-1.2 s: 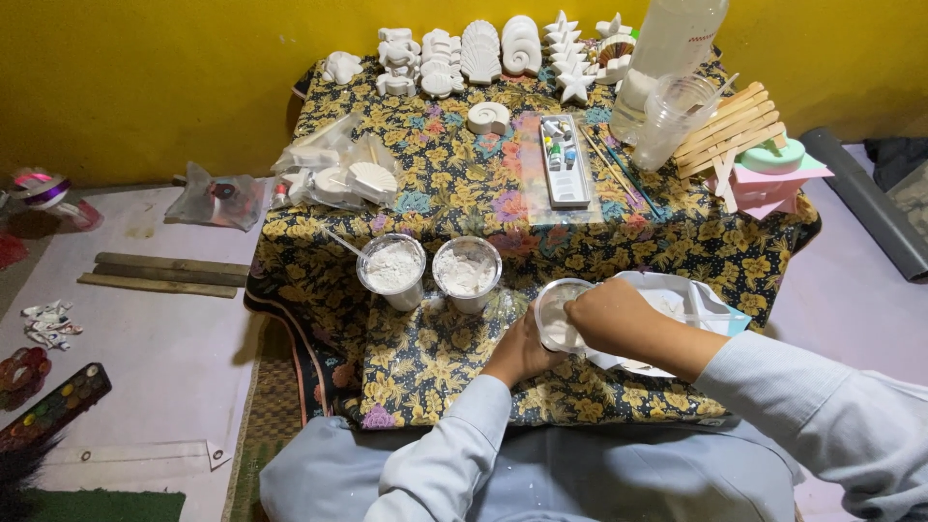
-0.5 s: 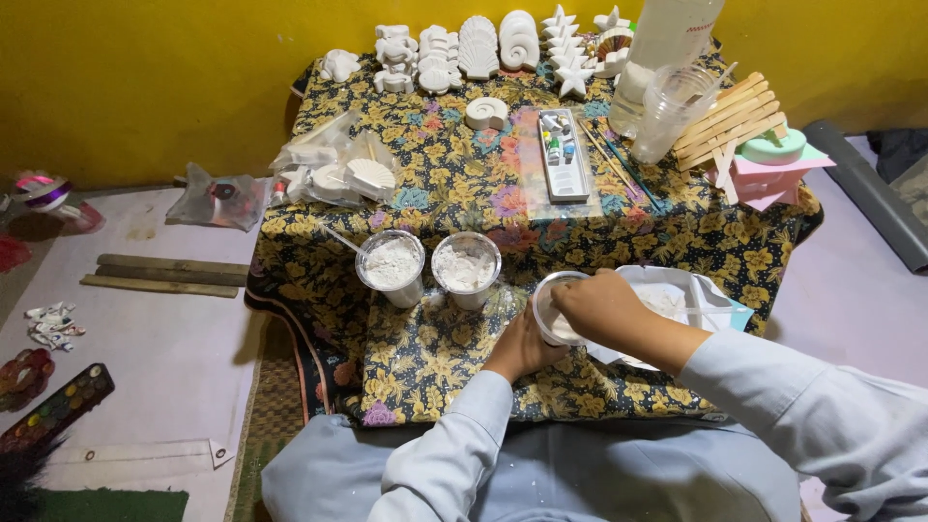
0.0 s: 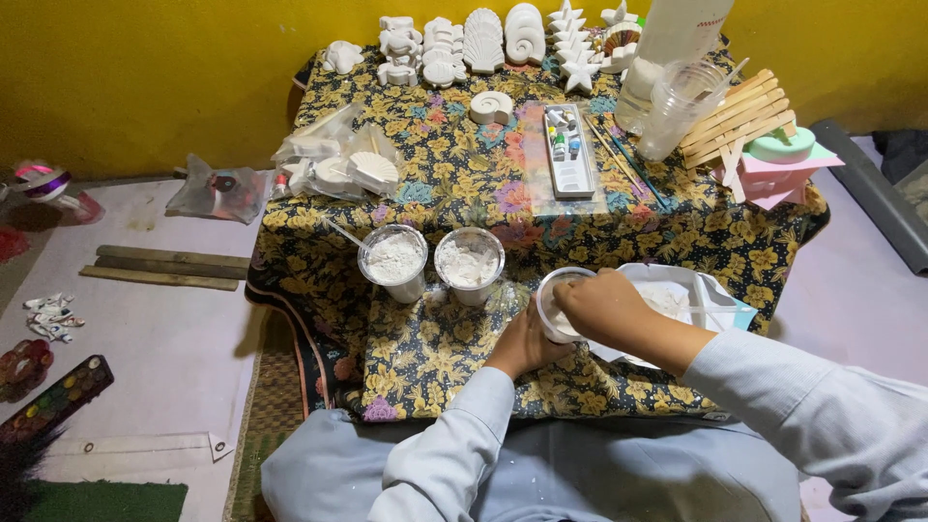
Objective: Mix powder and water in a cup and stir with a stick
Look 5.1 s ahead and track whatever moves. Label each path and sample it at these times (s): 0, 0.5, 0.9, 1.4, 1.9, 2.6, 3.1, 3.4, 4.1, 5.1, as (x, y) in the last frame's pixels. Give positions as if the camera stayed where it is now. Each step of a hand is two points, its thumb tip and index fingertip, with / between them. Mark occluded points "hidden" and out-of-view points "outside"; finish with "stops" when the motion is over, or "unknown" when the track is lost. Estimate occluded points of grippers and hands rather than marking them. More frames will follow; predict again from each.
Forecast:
small stirring stick: hidden (556, 303) (554, 302) (570, 313) (574, 316) (570, 307) (578, 313) (578, 313) (575, 311) (561, 311)
right hand: (572, 302)/(571, 302) (574, 299)/(568, 297) (573, 300)/(561, 294) (585, 301)/(584, 302) (580, 309)/(584, 309) (584, 295)/(583, 298) (598, 307)/(600, 314) (594, 294)/(588, 296) (592, 292)/(593, 301) (567, 311)/(573, 311)

